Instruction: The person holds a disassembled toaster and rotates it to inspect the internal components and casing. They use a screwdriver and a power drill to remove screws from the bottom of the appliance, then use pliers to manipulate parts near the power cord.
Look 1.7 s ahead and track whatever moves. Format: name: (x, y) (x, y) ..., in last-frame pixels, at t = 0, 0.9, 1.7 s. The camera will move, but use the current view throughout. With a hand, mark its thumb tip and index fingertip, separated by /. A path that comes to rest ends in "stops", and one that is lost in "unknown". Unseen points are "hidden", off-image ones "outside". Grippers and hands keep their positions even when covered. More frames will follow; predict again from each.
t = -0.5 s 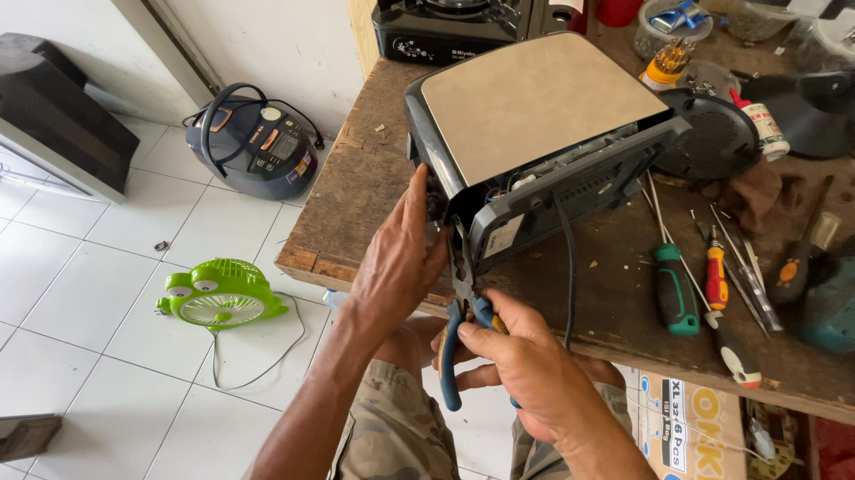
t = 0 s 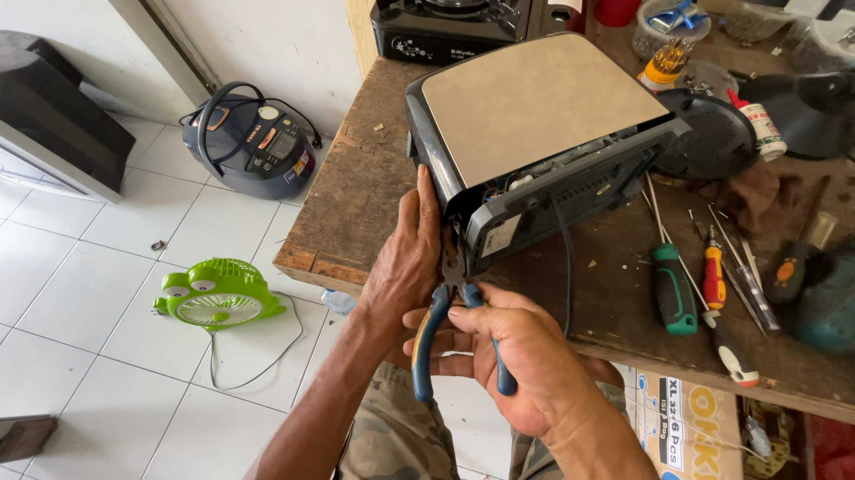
left hand: (445, 239)/(425, 171) (443, 230)/(425, 188) (444, 217)/(430, 192)
right hand: (445, 310)/(430, 302) (455, 325)/(436, 310) (459, 321)/(442, 313)

